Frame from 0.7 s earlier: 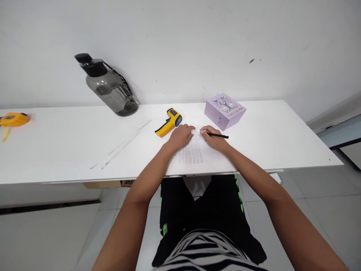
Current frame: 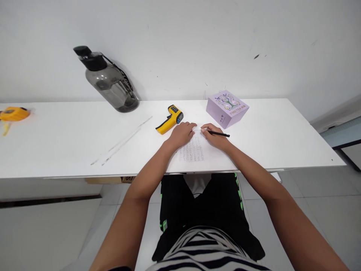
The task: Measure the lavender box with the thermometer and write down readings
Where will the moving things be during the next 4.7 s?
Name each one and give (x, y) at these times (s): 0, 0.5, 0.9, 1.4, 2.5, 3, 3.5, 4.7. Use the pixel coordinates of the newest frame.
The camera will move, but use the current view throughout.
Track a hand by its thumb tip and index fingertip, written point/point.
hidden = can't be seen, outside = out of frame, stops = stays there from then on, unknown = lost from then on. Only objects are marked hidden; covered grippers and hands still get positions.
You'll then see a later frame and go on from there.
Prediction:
yellow infrared thermometer: (171, 118) (171, 118) (171, 118) (175, 115) (175, 113) (176, 104) (188, 116) (188, 114)
lavender box: (227, 109) (227, 109) (227, 109) (227, 109) (226, 108) (229, 108) (221, 102) (215, 102)
black pen: (217, 133) (216, 135) (210, 137) (201, 139) stops
left hand: (193, 132)/(196, 126) (193, 132)/(196, 126) (193, 131)/(196, 123) (181, 123)/(174, 111) (176, 122)/(170, 113) (184, 115)/(178, 111) (191, 113)/(196, 117) (190, 112)/(195, 117)
right hand: (201, 130)/(201, 130) (201, 130)/(200, 133) (208, 130)/(204, 126) (209, 133)/(205, 127) (220, 119)/(238, 105) (232, 112)/(245, 106) (236, 109)/(226, 108) (225, 113)/(215, 111)

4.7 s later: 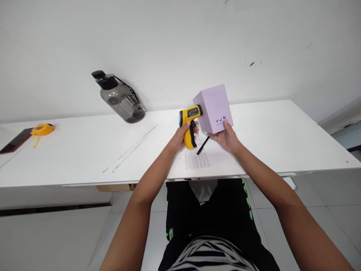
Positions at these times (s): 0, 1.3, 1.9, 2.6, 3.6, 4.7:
yellow infrared thermometer: (189, 122) (190, 123) (189, 123) (191, 123) (179, 114) (181, 120)
lavender box: (213, 109) (214, 111) (213, 111) (214, 111) (252, 99) (222, 109)
left hand: (191, 120)/(196, 124) (192, 122)/(197, 126) (193, 123)/(196, 126) (196, 125)/(199, 126) (185, 126)/(180, 116) (185, 129)/(178, 121)
right hand: (224, 119)/(215, 117) (223, 120)/(216, 119) (223, 120)/(216, 119) (226, 119)/(216, 118) (262, 108)/(245, 110) (219, 122)/(232, 106)

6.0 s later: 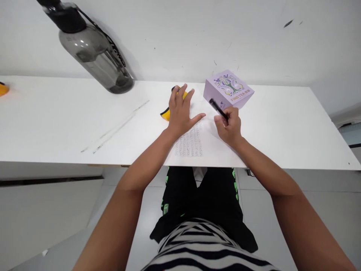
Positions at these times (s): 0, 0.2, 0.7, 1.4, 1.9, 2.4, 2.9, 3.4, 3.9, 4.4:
yellow infrared thermometer: (171, 106) (171, 106) (171, 106) (171, 106) (171, 106) (171, 106) (171, 106) (171, 106) (171, 106) (179, 98)
black pen: (219, 111) (222, 130) (226, 121) (220, 124) (219, 124) (218, 125) (221, 124) (222, 121) (222, 121) (228, 120)
left hand: (205, 114)/(194, 90) (204, 113)/(196, 96) (204, 117)/(196, 100) (206, 119)/(199, 105) (206, 119)/(200, 106) (205, 118)/(199, 105) (204, 118)/(198, 105) (202, 118)/(197, 106) (202, 118)/(197, 106) (188, 107)/(178, 100)
right hand: (216, 116)/(217, 118) (211, 121)/(213, 126) (203, 117)/(209, 130) (198, 122)/(204, 131) (198, 121)/(205, 130) (198, 123)/(205, 131) (200, 122)/(206, 131) (200, 121)/(206, 131) (199, 122)/(207, 131) (204, 116)/(203, 124)

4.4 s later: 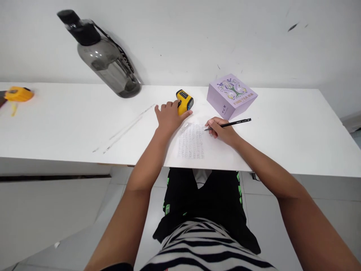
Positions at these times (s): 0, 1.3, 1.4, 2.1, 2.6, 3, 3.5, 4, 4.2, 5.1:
yellow infrared thermometer: (183, 103) (183, 101) (184, 102) (180, 98) (181, 91) (191, 99) (195, 102) (196, 103) stops
lavender box: (231, 96) (231, 96) (231, 96) (229, 95) (232, 84) (226, 89) (224, 89) (224, 87) (224, 88) (224, 90)
black pen: (229, 124) (220, 134) (217, 135) (201, 141) stops
left hand: (192, 110)/(182, 103) (187, 114)/(179, 102) (186, 113)/(180, 102) (185, 106)/(178, 102) (191, 97)/(191, 97) (202, 111)/(199, 105) (207, 114)/(204, 103) (209, 114)/(205, 108) stops
right hand: (207, 119)/(206, 127) (208, 125)/(205, 122) (210, 125)/(203, 122) (225, 111)/(252, 87) (237, 100)/(243, 89) (240, 99)/(225, 95) (238, 99)/(220, 98) (240, 99)/(221, 99) (239, 100)/(221, 98) (242, 101)/(218, 103)

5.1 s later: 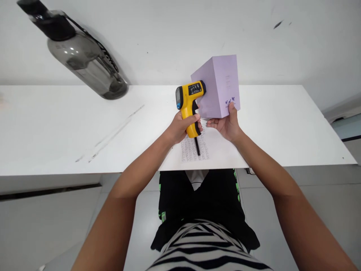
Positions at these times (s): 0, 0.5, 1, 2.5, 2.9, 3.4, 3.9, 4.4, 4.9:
yellow infrared thermometer: (190, 104) (185, 97) (168, 90) (178, 100) stops
lavender box: (217, 87) (221, 81) (226, 87) (221, 93) stops
black pen: (197, 144) (197, 144) (197, 144) (195, 139) (204, 138) (212, 130) (206, 129) (230, 132) (221, 127)
left hand: (204, 114)/(199, 106) (200, 108)/(194, 98) (177, 103)/(168, 91) (181, 110)/(175, 99) stops
right hand: (235, 98)/(210, 101) (243, 92)/(217, 97) (224, 104)/(240, 80) (194, 133)/(193, 129) (200, 130)/(209, 134) (207, 119)/(204, 112) (206, 120)/(207, 117) (206, 122)/(208, 128) (200, 125)/(209, 134)

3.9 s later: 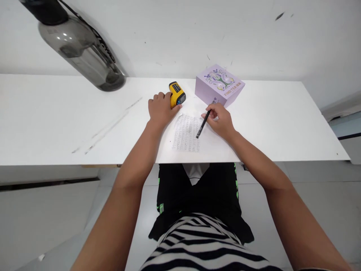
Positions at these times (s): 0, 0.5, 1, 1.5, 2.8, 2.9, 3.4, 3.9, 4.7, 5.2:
yellow infrared thermometer: (176, 95) (177, 94) (176, 94) (176, 94) (177, 94) (177, 95) (176, 95) (176, 94) (173, 92) (172, 86)
lavender box: (219, 86) (219, 86) (219, 86) (219, 86) (219, 86) (219, 86) (219, 86) (219, 86) (218, 87) (219, 78)
black pen: (204, 123) (226, 126) (218, 122) (218, 122) (219, 120) (219, 120) (219, 121) (215, 140) (195, 128) (195, 128)
left hand: (180, 106)/(174, 94) (181, 104)/(174, 95) (180, 104)/(173, 95) (181, 104)/(173, 95) (181, 105)/(174, 95) (180, 105)/(174, 95) (180, 105)/(173, 95) (181, 105)/(174, 95) (179, 102)/(172, 95) (171, 79)/(178, 95)
right hand: (204, 115)/(205, 112) (204, 116)/(206, 123) (197, 120)/(206, 129) (198, 120)/(206, 130) (199, 120)/(208, 128) (200, 120)/(209, 128) (200, 120)/(210, 128) (192, 129)/(198, 131) (216, 103)/(233, 81) unknown

